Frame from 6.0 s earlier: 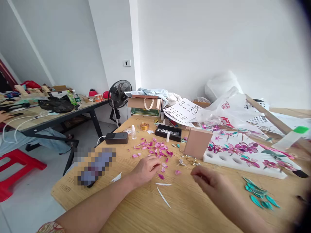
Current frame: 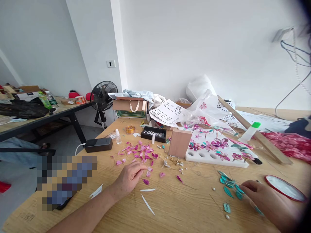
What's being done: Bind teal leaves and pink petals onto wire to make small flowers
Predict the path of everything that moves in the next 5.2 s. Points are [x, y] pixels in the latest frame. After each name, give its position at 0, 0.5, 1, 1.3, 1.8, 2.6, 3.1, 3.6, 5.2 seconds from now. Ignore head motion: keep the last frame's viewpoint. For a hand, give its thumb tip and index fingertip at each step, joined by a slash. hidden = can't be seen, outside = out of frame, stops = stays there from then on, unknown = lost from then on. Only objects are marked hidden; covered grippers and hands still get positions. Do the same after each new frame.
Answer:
teal leaf on thin wire: hidden hidden hidden [194, 180] [164, 185] [159, 180] [165, 185] [164, 188] [158, 180]
left hand: [143, 170]/[148, 171] [143, 170]/[149, 171] [148, 172]/[152, 172] [163, 179]/[170, 179] [163, 179]/[165, 189] [159, 173]/[155, 181] [165, 180]/[161, 185] [164, 184]/[160, 188] [157, 174]/[157, 182]

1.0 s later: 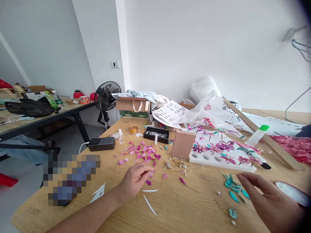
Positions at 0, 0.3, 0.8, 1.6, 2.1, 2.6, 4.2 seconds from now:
teal leaf on thin wire: hidden [199, 182] [167, 186] [162, 181] [168, 186] [167, 190] [161, 181]
left hand: [151, 173]/[155, 172] [166, 180]/[173, 181] [166, 180]/[168, 190] [162, 174]/[158, 182] [168, 181]/[164, 187] [167, 185]/[163, 189] [160, 175]/[160, 183]

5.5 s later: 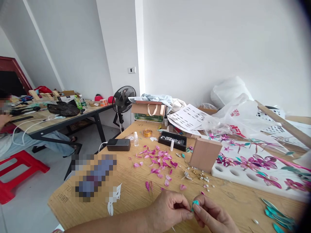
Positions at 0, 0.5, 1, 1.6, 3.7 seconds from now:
teal leaf on thin wire: [195, 204] [195, 204] [194, 204] [192, 206] [191, 211]
left hand: [195, 217]/[192, 218] [193, 216]/[188, 216] [192, 213]/[190, 214] [192, 212]/[188, 211] [196, 220]/[189, 216]

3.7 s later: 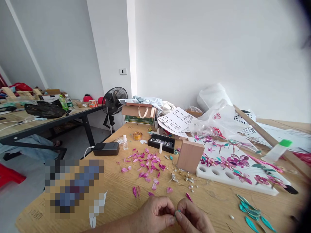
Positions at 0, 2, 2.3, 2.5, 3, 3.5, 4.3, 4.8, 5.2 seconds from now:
teal leaf on thin wire: [175, 214] [177, 212] [177, 211] [177, 207] [178, 210] [178, 206] [179, 213] [178, 215] [176, 213]
left hand: [179, 223]/[173, 220] [178, 216]/[174, 216] [179, 214]/[174, 216] [176, 210]/[173, 211] [174, 212]/[174, 211] [176, 210]/[175, 211] [178, 213]/[180, 212] [176, 215]/[180, 213] [175, 211]/[178, 211]

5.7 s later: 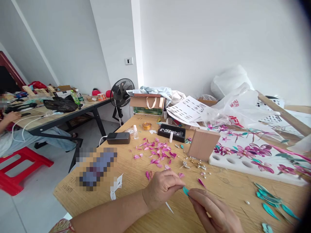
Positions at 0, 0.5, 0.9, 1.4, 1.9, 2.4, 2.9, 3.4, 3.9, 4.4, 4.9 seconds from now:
teal leaf on thin wire: [186, 192] [189, 187] [192, 194] [195, 198] [196, 198] [198, 199] [198, 201] [195, 204] [194, 196] [186, 180] [176, 165]
left hand: [184, 188]/[188, 186] [184, 186]/[186, 187] [188, 194]/[189, 195] [194, 205]/[190, 204] [196, 207]/[187, 205] [195, 207]/[187, 205] [193, 208]/[189, 205] [195, 214]/[189, 210] [194, 207]/[187, 203] [188, 190]/[183, 191] [178, 173]/[174, 175]
right hand: [197, 201]/[189, 196] [200, 191]/[193, 189] [192, 186]/[195, 199] [194, 187]/[196, 200] [195, 187]/[198, 200] [196, 187]/[199, 200] [195, 189]/[199, 203] [190, 192]/[197, 203] [197, 185]/[201, 204] [202, 181]/[205, 198] [206, 176]/[213, 185]

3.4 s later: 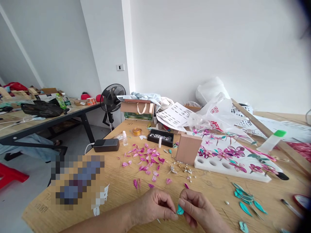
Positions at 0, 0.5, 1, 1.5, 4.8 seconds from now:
teal leaf on thin wire: [180, 210] [178, 202] [171, 186] [162, 171] hidden
left hand: [179, 220]/[174, 217] [178, 213]/[172, 210] [172, 196]/[168, 198] [164, 179]/[160, 181] [158, 174]/[159, 182]
right hand: [175, 198]/[182, 208] [181, 190]/[185, 209] [185, 186]/[189, 202] [189, 181]/[195, 188] unknown

